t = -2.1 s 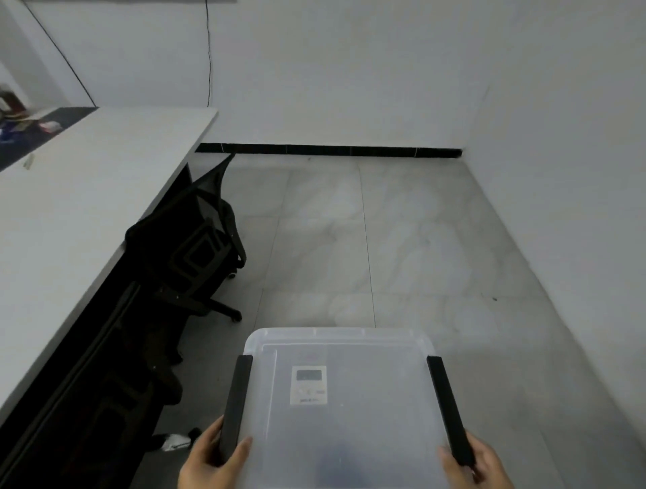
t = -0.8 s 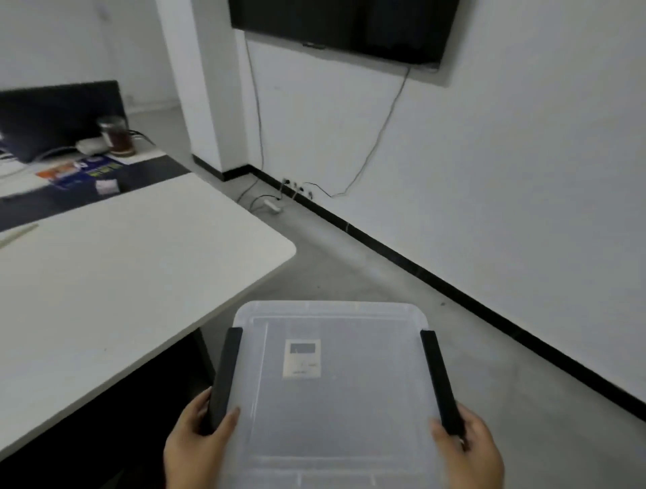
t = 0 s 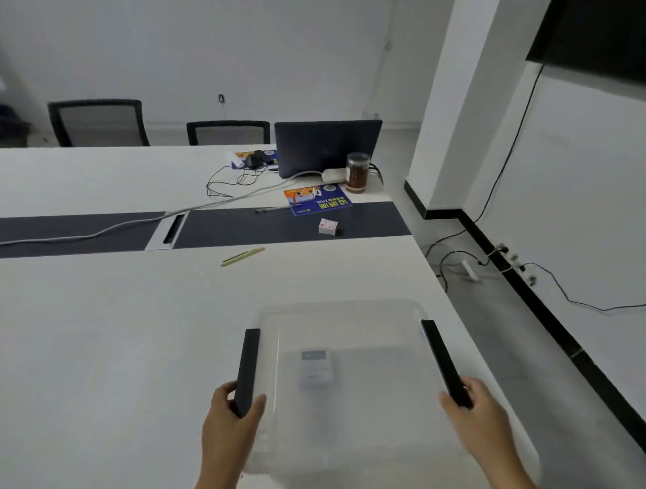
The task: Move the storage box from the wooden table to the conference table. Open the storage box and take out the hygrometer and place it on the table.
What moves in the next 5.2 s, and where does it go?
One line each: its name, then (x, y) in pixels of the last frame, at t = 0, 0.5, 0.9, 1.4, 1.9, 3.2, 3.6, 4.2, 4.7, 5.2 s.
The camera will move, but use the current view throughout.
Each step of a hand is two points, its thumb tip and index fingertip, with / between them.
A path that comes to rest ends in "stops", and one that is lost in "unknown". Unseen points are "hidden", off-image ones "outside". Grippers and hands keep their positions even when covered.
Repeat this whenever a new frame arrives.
clear plastic storage box with black latches: (353, 395) (352, 368) (353, 369) (358, 365) stops
clear plastic box lid: (351, 381) (351, 353) (354, 355) (362, 364) (364, 367) (127, 408) (96, 429) (122, 398) stops
small white digital hygrometer: (316, 366) (316, 355) (316, 355) (321, 356) (321, 356) (321, 356) (321, 356) (321, 357) (326, 363) (364, 315)
left hand: (263, 398)/(243, 386) (267, 348)/(259, 359) (266, 349)/(262, 362) (269, 351)/(262, 374) (267, 364)/(267, 387) outside outside (270, 347)/(260, 336) (272, 344)/(259, 327) (368, 334)/(344, 287)
right hand: (438, 396)/(446, 388) (419, 323)/(432, 303) (430, 322)/(432, 309) (435, 338)/(443, 321) (444, 342)/(444, 318) (198, 336)/(195, 327) (170, 363)/(176, 345) (322, 360)/(315, 331) (328, 378)/(329, 354) (383, 349)/(367, 325)

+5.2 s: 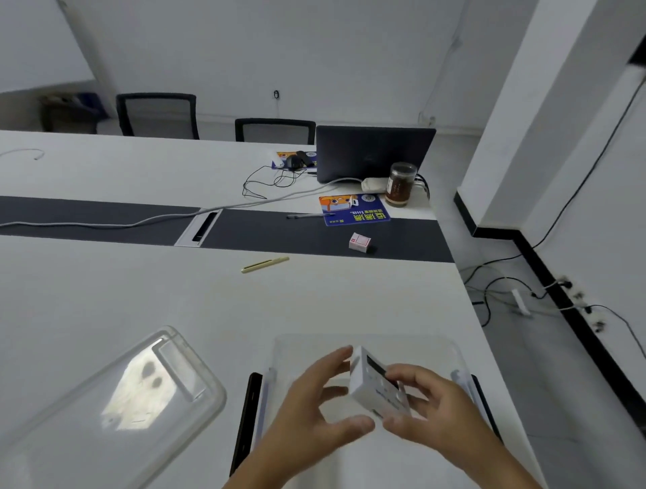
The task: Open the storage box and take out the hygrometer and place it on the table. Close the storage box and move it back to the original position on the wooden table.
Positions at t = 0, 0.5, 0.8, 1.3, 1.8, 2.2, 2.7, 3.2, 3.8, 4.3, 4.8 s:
clear plastic box lid: (106, 421) (106, 421) (106, 421) (106, 421) (106, 421) (106, 421) (106, 421) (106, 421) (80, 449) (253, 342) (364, 433)
small white digital hygrometer: (376, 384) (373, 388) (365, 384) (351, 374) (352, 326) (366, 287) (359, 283) stops
left hand: (375, 422)/(355, 347) (386, 419)/(378, 356) (367, 406)/(368, 350) (339, 393)/(337, 344) (323, 335)/(325, 302) (314, 331)/(319, 328) (312, 333)/(317, 327) (208, 367)/(203, 352) outside (183, 394)/(160, 424) (279, 398)/(251, 425)
right hand: (390, 457)/(378, 399) (379, 447)/(378, 389) (375, 451)/(372, 398) (372, 424)/(356, 377) (372, 325)/(368, 312) (372, 284)/(378, 278) (357, 284)/(372, 280) (258, 312)/(268, 302) (163, 390)/(198, 369) (359, 334)/(377, 323) (497, 452)/(498, 467)

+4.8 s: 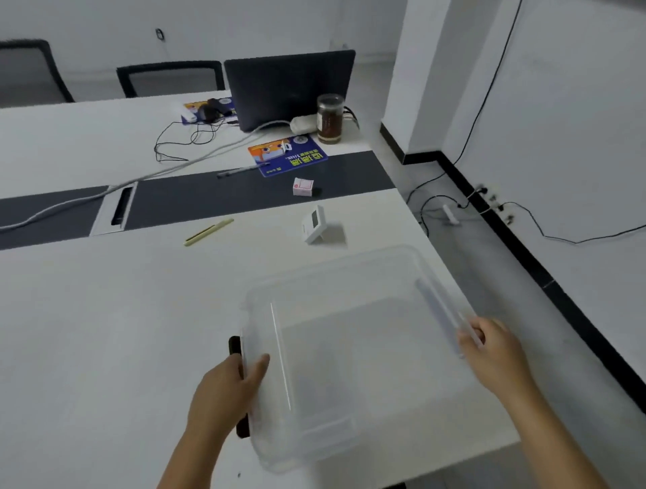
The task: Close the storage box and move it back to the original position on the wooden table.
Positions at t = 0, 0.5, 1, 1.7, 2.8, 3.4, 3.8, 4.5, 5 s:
clear plastic storage box with black latches: (358, 361) (358, 361) (358, 361) (358, 361) (358, 361) (358, 361) (342, 338) outside hidden
clear plastic box lid: (355, 351) (369, 357) (365, 341) (357, 337) (357, 337) (357, 337) (341, 330) outside hidden
left hand: (264, 350)/(244, 383) (264, 375)/(251, 406) (255, 349)/(258, 377) (275, 375)/(239, 364) (265, 362)/(241, 381) (267, 360)/(240, 379) (280, 362)/(248, 334) outside unknown
right hand: (461, 331)/(464, 341) (458, 342)/(458, 339) (432, 319)/(454, 306) (432, 324)/(447, 320) (418, 320)/(437, 315) (418, 317)/(435, 306) (418, 319)/(428, 299) (399, 448)/(375, 418) outside

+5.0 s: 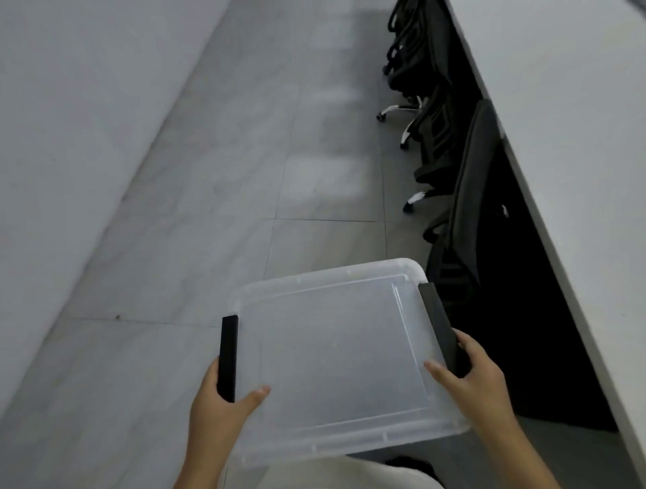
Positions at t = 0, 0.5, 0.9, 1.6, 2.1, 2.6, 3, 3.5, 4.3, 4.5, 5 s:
clear plastic storage box with black latches: (333, 363) (280, 162) (271, 56) outside outside outside outside outside outside outside outside
clear plastic box lid: (333, 359) (283, 167) (271, 62) outside outside outside outside outside outside outside outside
left hand: (271, 382)/(238, 348) (247, 203)/(226, 192) (245, 102)/(225, 99) outside outside outside outside outside outside outside outside
right hand: (423, 365)/(443, 326) (349, 198)/(368, 183) (323, 94)/(335, 85) outside outside outside outside outside outside outside outside

